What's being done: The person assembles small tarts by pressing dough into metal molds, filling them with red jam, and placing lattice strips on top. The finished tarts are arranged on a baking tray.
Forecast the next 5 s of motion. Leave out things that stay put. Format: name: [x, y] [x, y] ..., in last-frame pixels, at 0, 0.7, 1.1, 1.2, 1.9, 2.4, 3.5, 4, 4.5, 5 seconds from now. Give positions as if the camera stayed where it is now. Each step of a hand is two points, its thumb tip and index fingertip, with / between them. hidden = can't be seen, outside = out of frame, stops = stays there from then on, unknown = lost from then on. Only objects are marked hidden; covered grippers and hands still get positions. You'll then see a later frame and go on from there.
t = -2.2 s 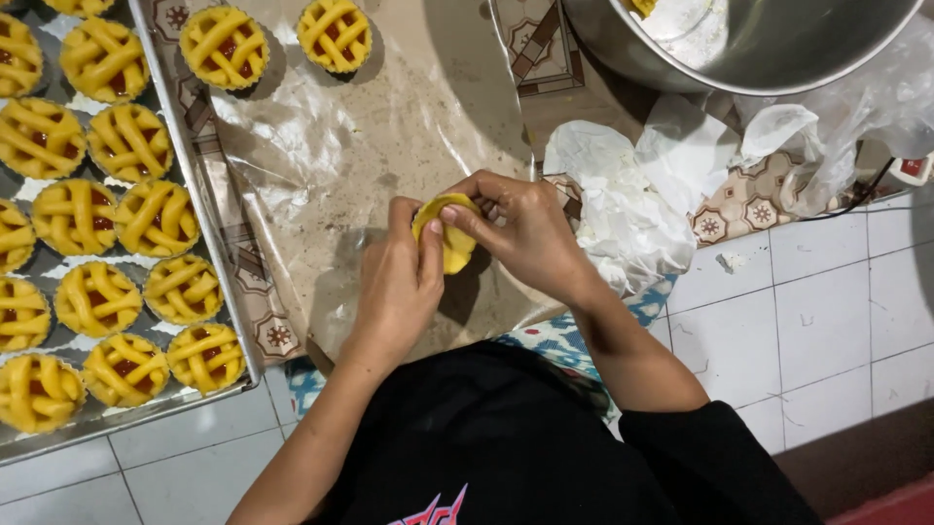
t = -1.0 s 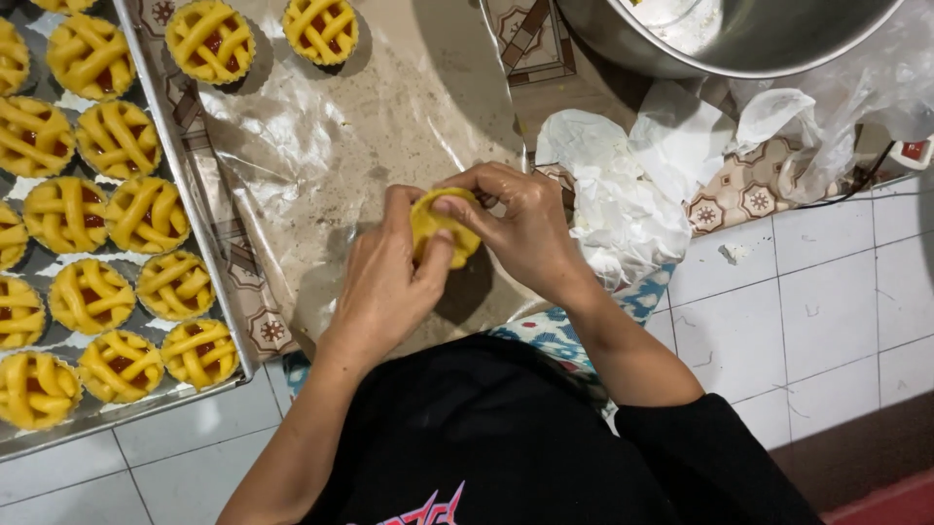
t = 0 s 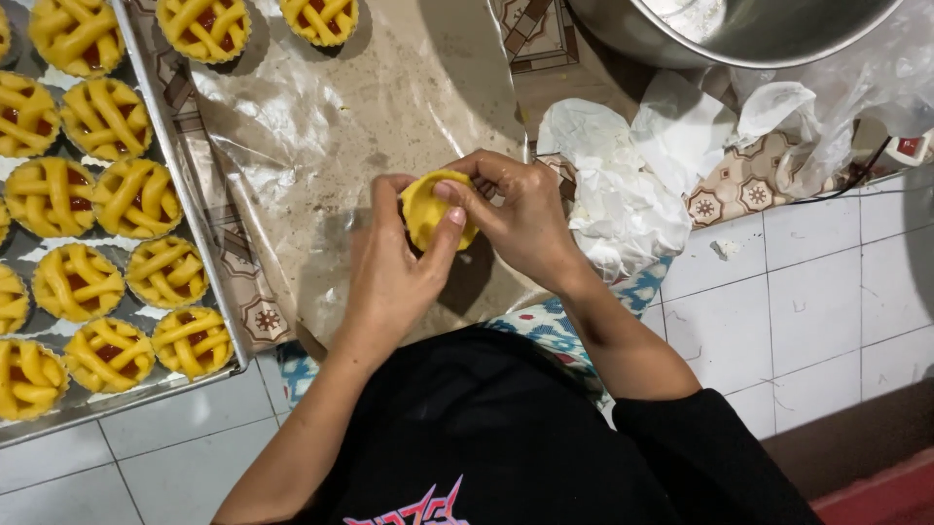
small metal tart mold lined with yellow dough: [441, 211] [440, 219] [435, 215] [441, 222] [436, 215] [435, 205] [482, 161] [461, 183] [447, 195] [443, 193]
left hand: [453, 215]/[426, 194] [432, 223]/[427, 202] [419, 207]/[418, 203] [427, 217]/[426, 213] [417, 220]/[418, 200] [427, 209]/[410, 193] unknown
right hand: [435, 188]/[432, 179] [432, 201]/[425, 179] [433, 198]/[426, 186] [431, 201]/[428, 190] [429, 196]/[427, 183] [435, 188]/[435, 179] [481, 142]/[488, 135] [461, 163]/[468, 148] [446, 173]/[444, 166] [443, 175]/[440, 165]

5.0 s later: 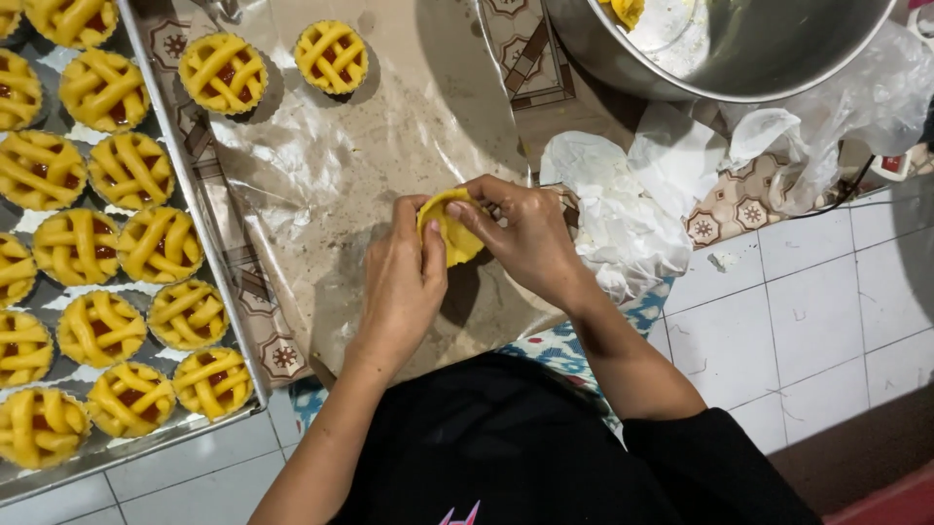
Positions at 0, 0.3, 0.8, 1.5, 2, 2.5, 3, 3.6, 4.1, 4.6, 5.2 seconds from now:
small metal tart mold lined with yellow dough: [452, 227] [448, 225] [445, 224] [446, 238] [444, 234] [444, 229] [446, 225] [440, 241] [442, 238] [440, 246] [442, 222]
left hand: [432, 225]/[434, 210] [448, 221]/[436, 214] [436, 232]/[430, 218] [435, 239]/[429, 224] [431, 234]/[426, 213] [433, 229]/[422, 209] [431, 231]/[420, 208] [420, 236]/[420, 221] [424, 240]/[423, 227] [422, 243]/[417, 223] [439, 231]/[418, 202]
right hand: [452, 211]/[449, 201] [449, 208]/[445, 201] [439, 207]/[442, 201] [430, 228]/[431, 204] [434, 211]/[434, 206] [435, 206]/[434, 201] [434, 203]/[434, 199] [432, 224]/[429, 209] [426, 228]/[425, 210] [425, 226]/[424, 207] [429, 206]/[433, 200]

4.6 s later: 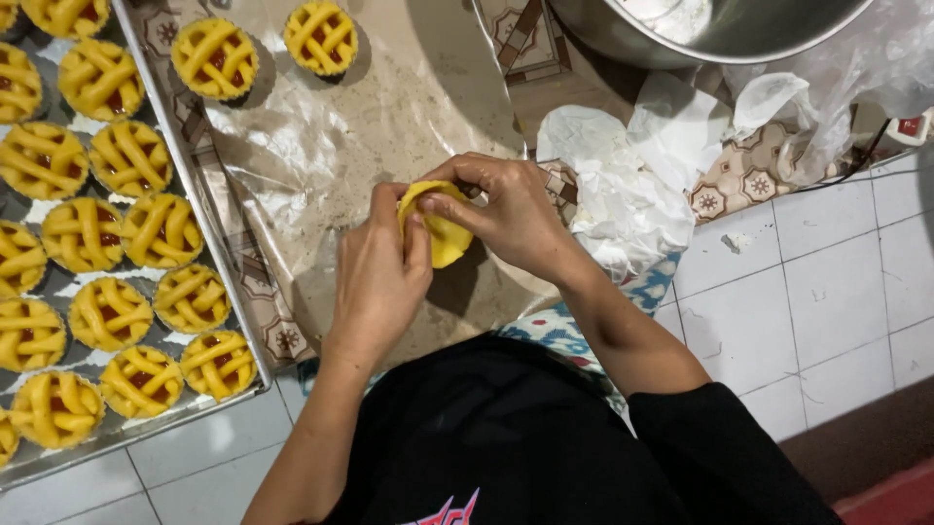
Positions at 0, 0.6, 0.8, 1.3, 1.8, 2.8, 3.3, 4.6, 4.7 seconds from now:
small metal tart mold lined with yellow dough: [435, 223] [436, 199] [439, 216] [434, 215] [443, 213] [435, 211] [435, 220] [430, 213] [429, 204]
left hand: [417, 221]/[412, 201] [432, 207]/[411, 180] [420, 219]/[417, 197] [423, 217]/[414, 199] [433, 215]/[429, 206] [421, 221]/[411, 201] [412, 211]/[410, 206] [406, 213]/[409, 197] [409, 212]/[406, 196]
right hand: [419, 203]/[417, 184] [422, 183]/[426, 177] [419, 205]/[424, 191] [416, 201]/[416, 177] [426, 195]/[429, 188] [427, 195]/[429, 188] [422, 197]/[426, 189] [424, 194]/[415, 159] [423, 198]/[415, 164]

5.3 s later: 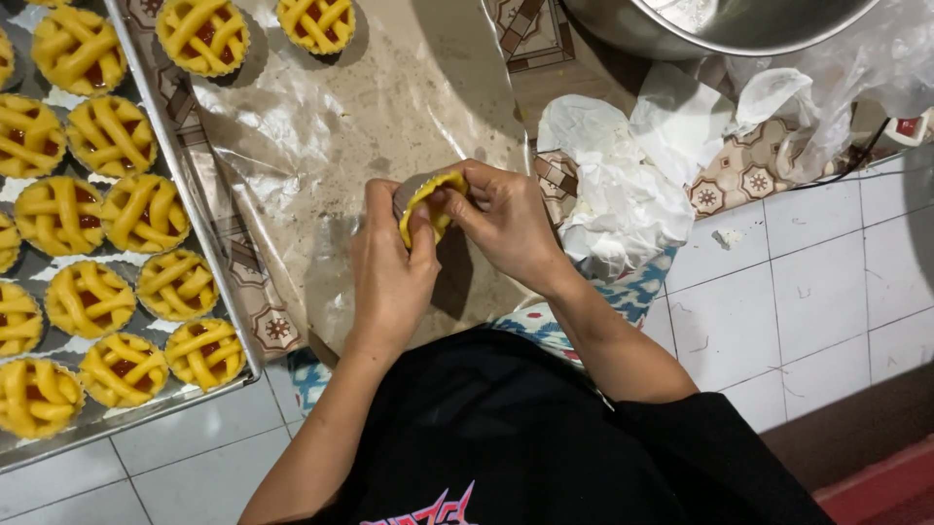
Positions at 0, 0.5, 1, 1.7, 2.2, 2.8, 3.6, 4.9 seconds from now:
left hand: [415, 212]/[408, 198] [421, 204]/[405, 181] [421, 184]/[430, 169] [416, 208]/[417, 185] [411, 204]/[411, 178] [426, 206]/[404, 172] [422, 195]/[416, 175] [363, 174]/[431, 167]
right hand: [429, 195]/[419, 182] [424, 185]/[417, 173] [427, 188]/[418, 179] [442, 183]/[425, 170] [431, 187]/[415, 158] [431, 179]/[421, 181] [432, 180]/[417, 170] [435, 195]/[437, 184]

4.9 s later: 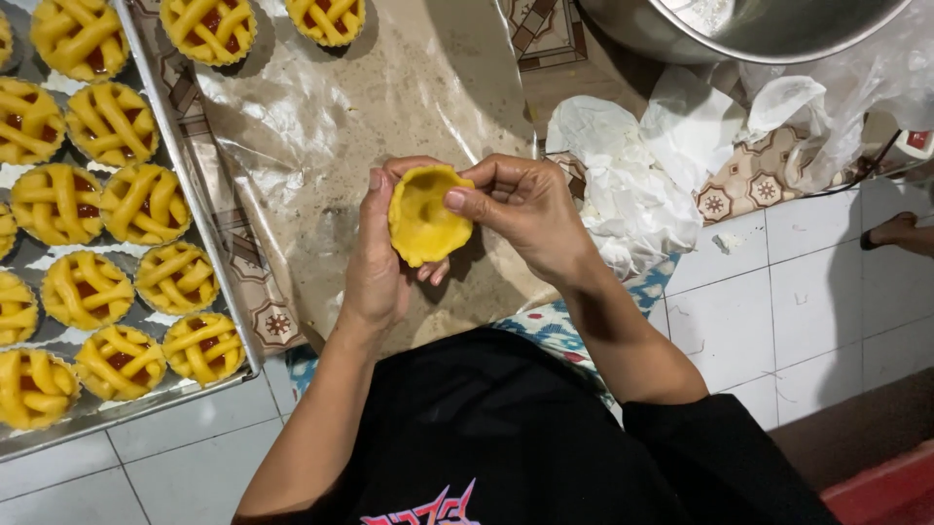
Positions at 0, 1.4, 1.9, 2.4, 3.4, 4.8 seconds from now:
small metal tart mold lined with yellow dough: [430, 214] [415, 218] [420, 227] [413, 211] [411, 215] [422, 207]
left hand: [371, 171]/[440, 165] [374, 167]/[430, 193] [389, 159]/[433, 200] [348, 190]/[412, 178] [357, 160]/[416, 195] [346, 183]/[421, 180]
right hand: [443, 194]/[445, 182] [439, 193]/[430, 180] [441, 173]/[424, 177] [428, 186]/[426, 176] [427, 197]/[426, 173] [466, 184]/[450, 174]

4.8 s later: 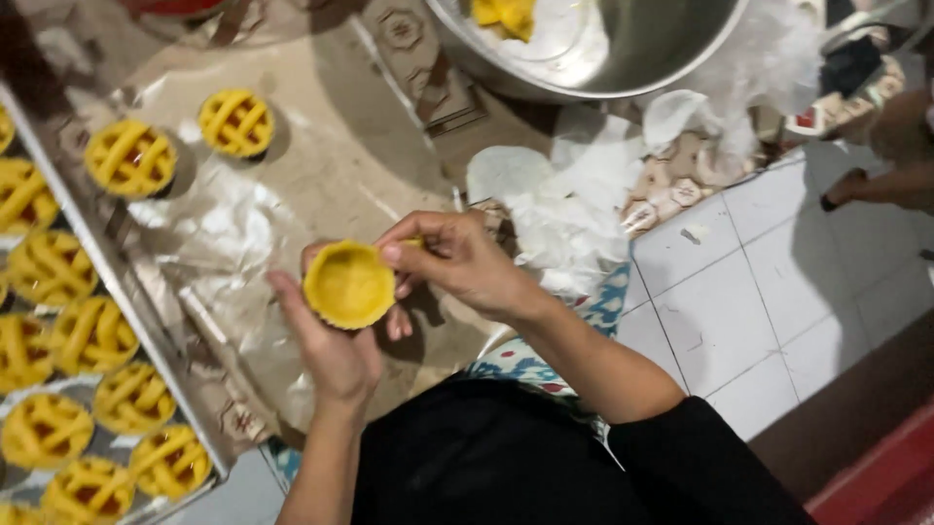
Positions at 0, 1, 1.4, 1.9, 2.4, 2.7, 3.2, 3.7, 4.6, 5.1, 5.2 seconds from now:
small metal tart mold lined with yellow dough: [350, 284] [348, 290] [335, 291] [338, 280] [334, 283] [349, 287] [339, 293] [343, 288] [346, 291] [337, 282] [335, 271]
left hand: [272, 278]/[348, 258] [273, 272]/[342, 265] [258, 255]/[336, 262] [257, 285]/[336, 263] [265, 265]/[342, 258] [289, 260]/[353, 269] [300, 253]/[344, 268] [293, 250]/[347, 262] [303, 253]/[346, 268] [278, 252]/[336, 261] [279, 251]/[334, 254]
right hand: [385, 255]/[372, 248] [370, 261]/[369, 259] [369, 242]/[359, 232] [358, 262]/[358, 248] [366, 253]/[356, 233] [360, 264]/[354, 249] [366, 256]/[349, 240] [355, 265]/[349, 248] [352, 265]/[348, 256] [375, 251]/[361, 243] [379, 244]/[364, 233]

